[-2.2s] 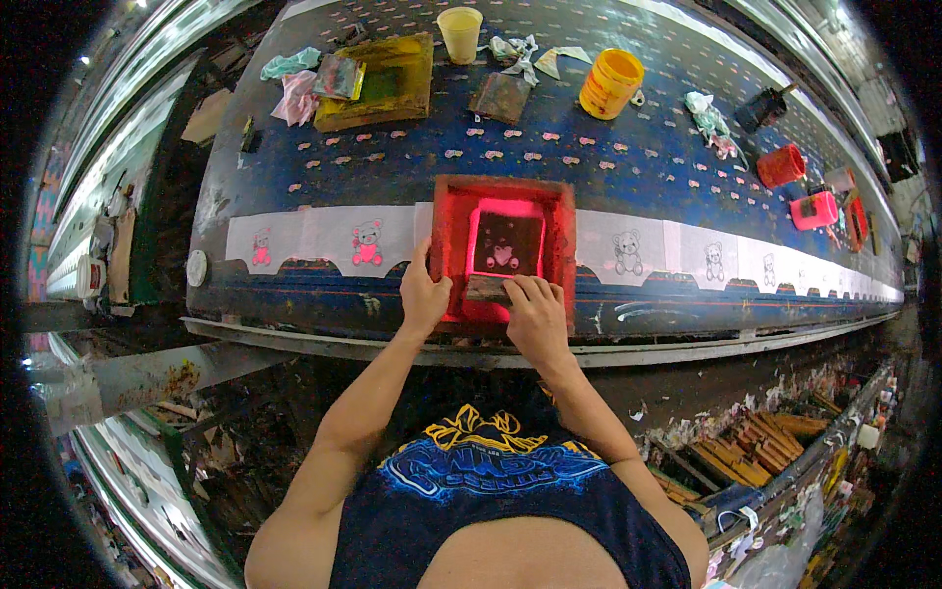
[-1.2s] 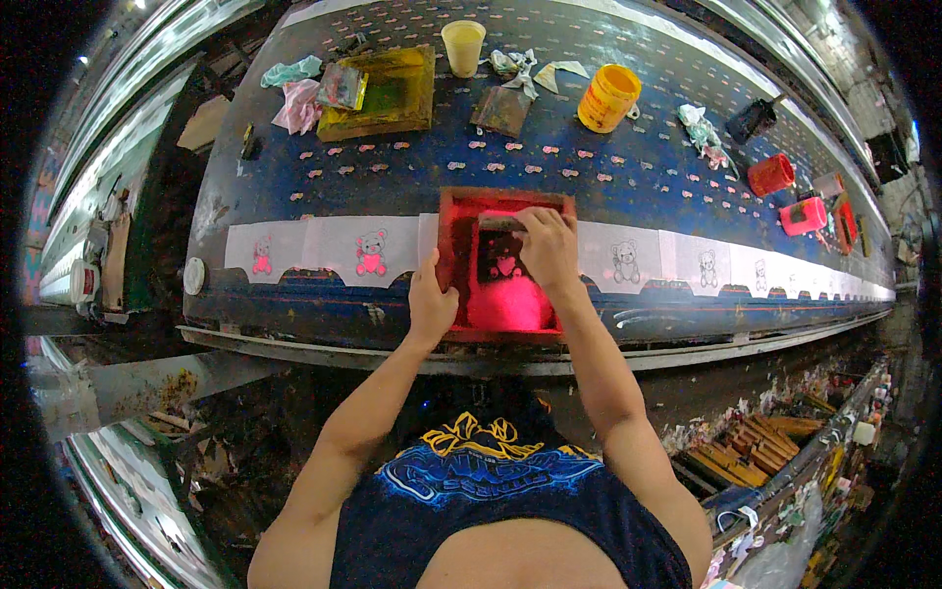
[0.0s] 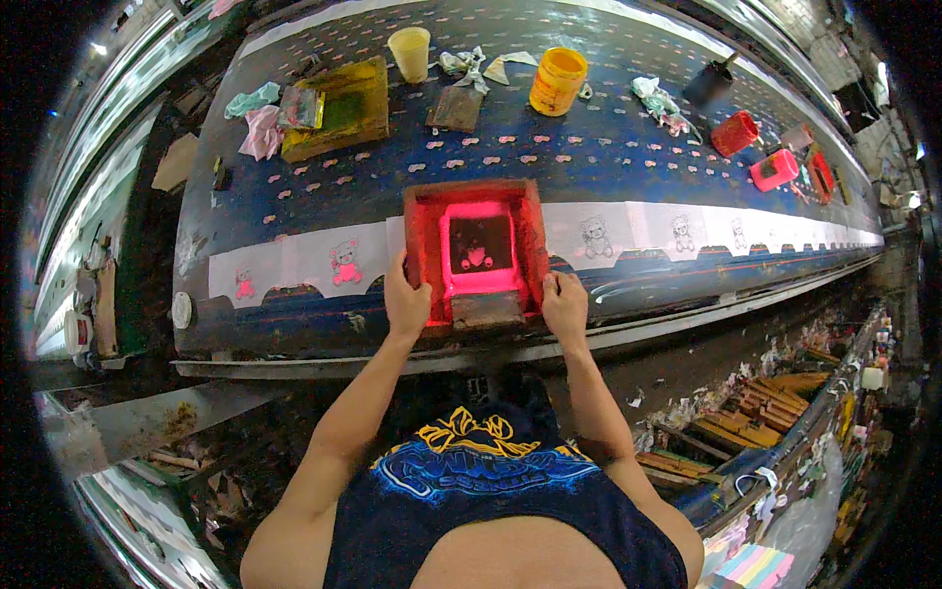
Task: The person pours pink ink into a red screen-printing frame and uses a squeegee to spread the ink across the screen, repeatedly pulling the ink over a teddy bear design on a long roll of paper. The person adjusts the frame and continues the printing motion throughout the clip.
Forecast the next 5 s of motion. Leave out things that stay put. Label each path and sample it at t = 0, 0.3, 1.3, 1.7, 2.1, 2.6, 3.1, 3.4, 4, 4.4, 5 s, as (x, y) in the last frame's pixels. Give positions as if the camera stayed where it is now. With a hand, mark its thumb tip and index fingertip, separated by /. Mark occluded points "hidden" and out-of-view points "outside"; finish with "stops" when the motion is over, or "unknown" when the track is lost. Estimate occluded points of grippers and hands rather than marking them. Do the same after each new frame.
red wooden screen-printing frame with bear stencil: (477, 255) (543, 245) (585, 248) (579, 249) (580, 248) (583, 247) (581, 249) (583, 248) (659, 241) (661, 242) (668, 243)
wooden squeegee: (486, 309) (486, 309) (486, 309) (584, 300) (575, 254) (573, 220) (581, 295) (640, 291) stops
left hand: (423, 284)/(404, 250) (486, 272)/(466, 237) (534, 273)/(517, 240) (530, 274)/(513, 243) (530, 277)/(513, 245) (535, 275)/(518, 241) (533, 272)/(516, 240) (532, 272)/(515, 241) (618, 265)/(603, 234) (623, 264)/(609, 234) (624, 266)/(611, 236)
right hand: (549, 276)/(552, 273) (612, 271)/(611, 264) (644, 271)/(641, 265) (611, 311)/(605, 293) (602, 258)/(594, 244) (596, 224)/(591, 214) (619, 290)/(624, 269) (641, 262)/(639, 262) (705, 260)/(700, 257) (704, 262)/(700, 258) (706, 266)/(707, 254)

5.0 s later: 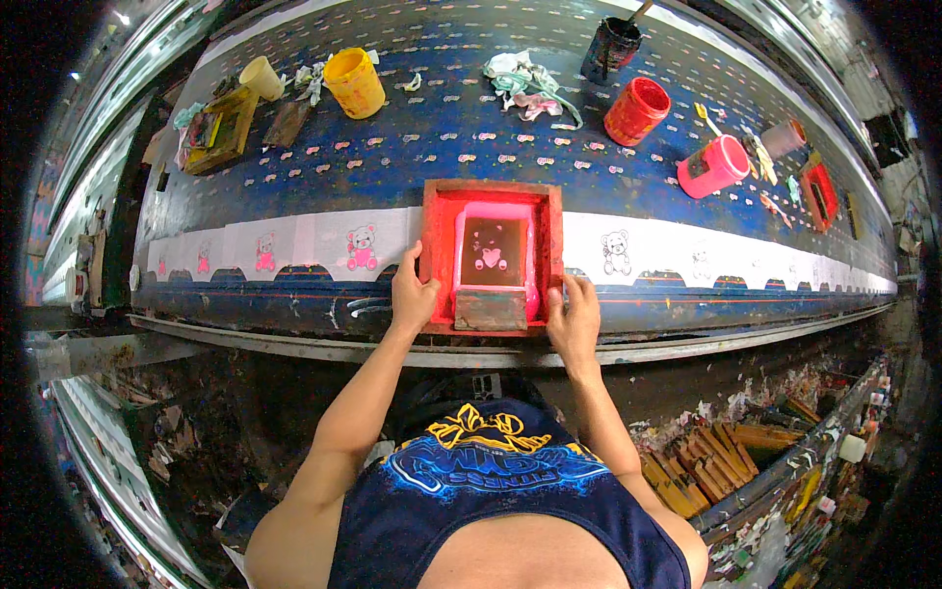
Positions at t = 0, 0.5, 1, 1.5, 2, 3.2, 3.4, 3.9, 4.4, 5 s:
red wooden screen-printing frame with bear stencil: (492, 258) (493, 256) (494, 254) (494, 256) (496, 255) (600, 260) (601, 260) (599, 259) (596, 261) (603, 258)
wooden squeegee: (490, 309) (488, 295) (493, 296) (495, 206) (494, 302) (588, 313) (588, 313) (588, 313) (588, 311) (595, 299)
left hand: (431, 280)/(418, 244) (434, 278)/(421, 243) (433, 278)/(421, 243) (435, 278)/(422, 242) (436, 277)/(422, 242) (539, 281)/(527, 245) (544, 280)/(530, 246) (539, 279)/(528, 244) (542, 279)/(530, 245) (551, 273)/(537, 241)
right hand: (546, 293)/(556, 277) (502, 318)/(494, 293) (508, 311)/(500, 289) (502, 215)/(503, 207) (504, 314)/(496, 298) (652, 294)/(655, 286) (654, 294)/(655, 285) (653, 292)/(653, 284) (628, 330)/(638, 300) (631, 316)/(625, 294)

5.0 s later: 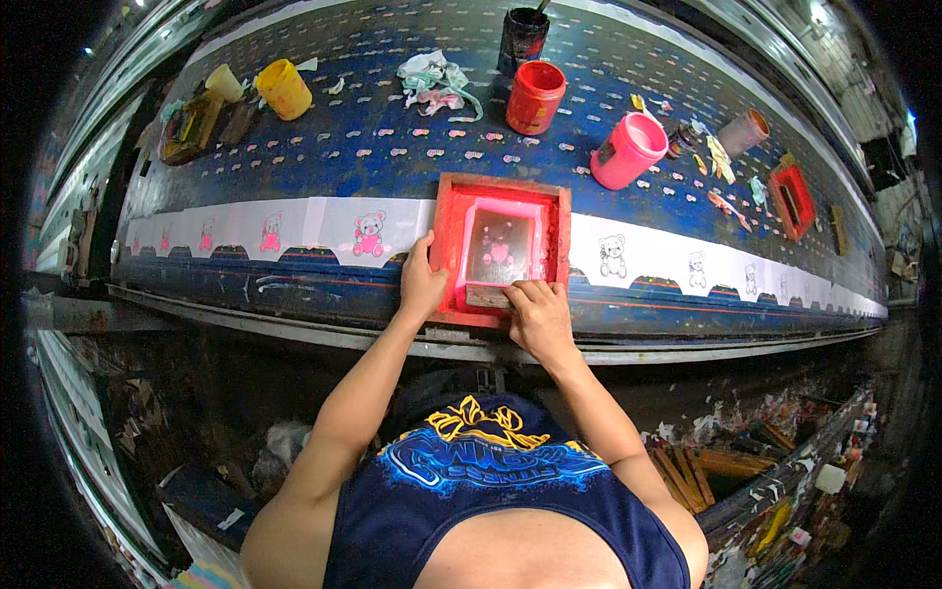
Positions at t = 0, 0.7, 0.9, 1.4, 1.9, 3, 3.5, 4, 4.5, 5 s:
red wooden screen-printing frame with bear stencil: (500, 252) (500, 253) (499, 253) (498, 253) (502, 251) (595, 260) stops
wooden squeegee: (497, 296) (505, 213) (505, 215) (495, 303) (504, 297) (504, 297) (607, 311) (607, 294) stops
left hand: (443, 265)/(429, 233) (445, 266)/(430, 235) (447, 266)/(431, 235) (442, 267)/(429, 232) (442, 263)/(432, 231) (539, 272)/(531, 241) stops
right hand: (518, 313)/(507, 288) (516, 220)/(516, 212) (517, 225)/(516, 214) (506, 321)/(506, 298) (559, 287)/(566, 276) (643, 297)/(648, 282) (609, 338)/(614, 312) (614, 304)/(617, 289) (613, 300)/(614, 289) (620, 305)/(616, 288)

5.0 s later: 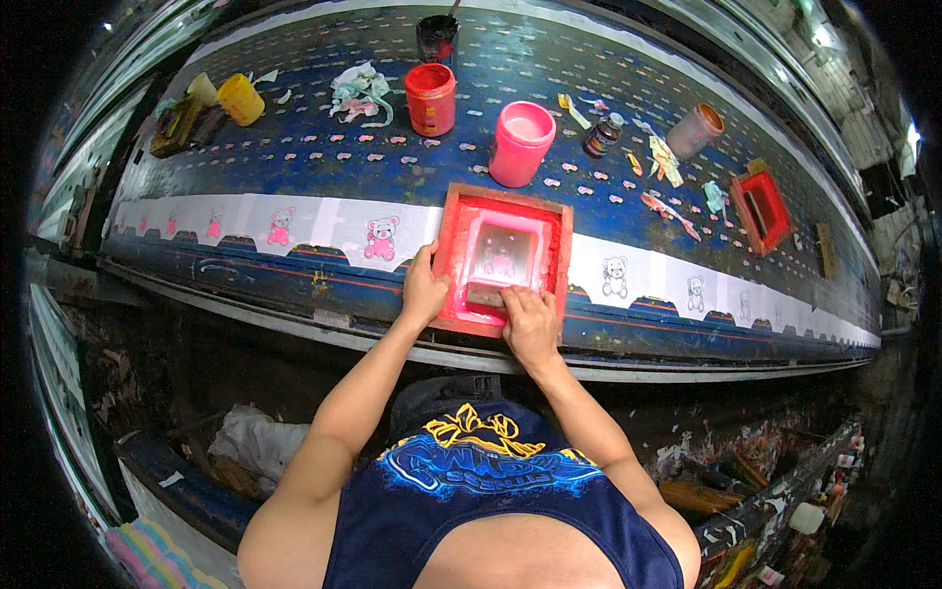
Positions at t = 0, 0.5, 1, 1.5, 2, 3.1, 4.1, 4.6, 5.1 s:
red wooden screen-printing frame with bear stencil: (502, 264) (500, 264) (501, 263) (503, 263) (584, 273) (618, 284) stops
wooden squeegee: (499, 297) (511, 220) (497, 306) (513, 317) (513, 317) (513, 317) (615, 319) (622, 244) (614, 326)
left hand: (442, 275)/(434, 242) (444, 274)/(435, 243) (447, 275)/(436, 243) (449, 274)/(438, 243) (516, 284)/(508, 250) (545, 291)/(541, 258) (546, 296)/(541, 260) (552, 294)/(543, 262) (554, 293)/(546, 262)
right hand: (512, 309)/(506, 291) (520, 228)/(520, 224) (509, 319)/(503, 301) (554, 299)/(568, 292) (620, 313)/(628, 302) (640, 321)/(650, 307) (618, 328)/(619, 314) (625, 253)/(626, 243) (612, 342)/(616, 323)

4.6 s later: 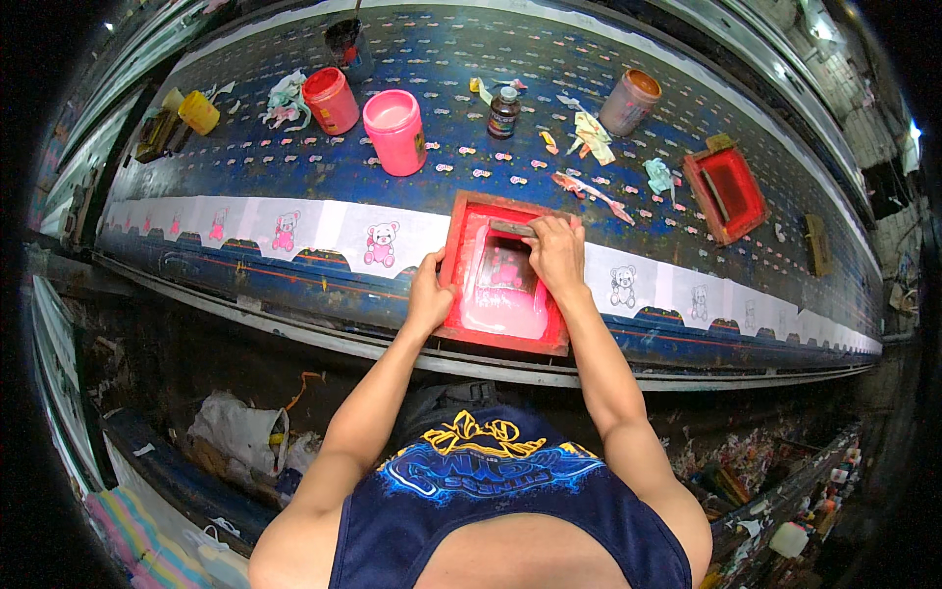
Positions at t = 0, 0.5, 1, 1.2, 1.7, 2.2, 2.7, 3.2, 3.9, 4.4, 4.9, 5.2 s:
red wooden screen-printing frame with bear stencil: (506, 272) (509, 272) (509, 274) (509, 274) (509, 274) (509, 274) (509, 274) (509, 274) (506, 273) (543, 274) (618, 292) (615, 293)
wooden squeegee: (518, 230) (503, 320) stops
left hand: (450, 286)/(442, 252) (452, 285)/(445, 252) (421, 257)/(420, 265) (416, 263)/(415, 289) (461, 355)/(449, 360) (484, 381)/(474, 385) (491, 432)/(483, 436) (475, 416)/(474, 412) (448, 271)/(431, 238) (475, 285)/(470, 244) (556, 301)/(548, 263) (556, 301)/(549, 264)
right hand: (529, 240)/(529, 229) (509, 338)/(513, 317) (568, 325)/(563, 324) (575, 323)/(568, 324) (525, 347)/(527, 342) (542, 368)/(541, 362) (539, 422)/(536, 416) (539, 419)/(539, 413) (569, 314)/(576, 302) (597, 318)/(601, 305) (658, 331)/(659, 320) (655, 331)/(656, 320)

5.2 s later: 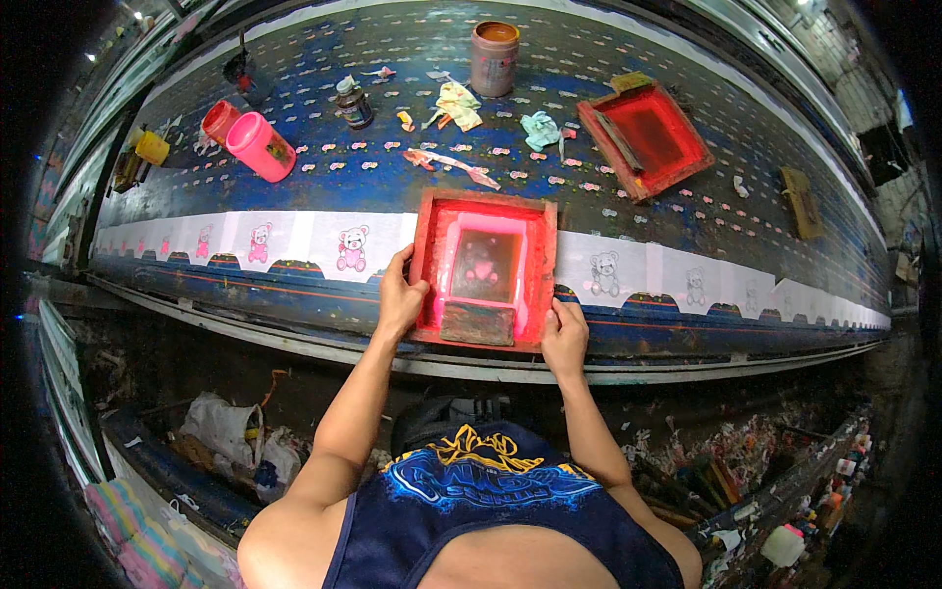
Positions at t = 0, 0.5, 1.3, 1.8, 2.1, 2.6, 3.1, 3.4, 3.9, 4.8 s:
red wooden screen-printing frame with bear stencil: (481, 269) (485, 268) (484, 268) (487, 270) (487, 269) (485, 270) (577, 276) (601, 281) (606, 282) (597, 284)
wooden squeegee: (475, 324) (475, 324) (488, 318) (498, 235) (501, 244) (554, 322) (554, 322) (554, 322) (554, 322) (564, 311)
left hand: (422, 282)/(413, 245) (425, 283)/(415, 247) (426, 281)/(417, 247) (428, 281)/(420, 249) (430, 283)/(421, 250) (428, 280)/(418, 246) (509, 286)/(500, 247) (537, 291)/(527, 254) stops
right hand: (550, 312)/(554, 299) (497, 345)/(504, 319) (500, 333)/(494, 314) (503, 242)/(501, 228) (502, 259)/(501, 246) (535, 312)/(553, 298) (621, 317)/(628, 307) (641, 318)/(645, 310) (633, 331)/(648, 311) (613, 333)/(611, 316)

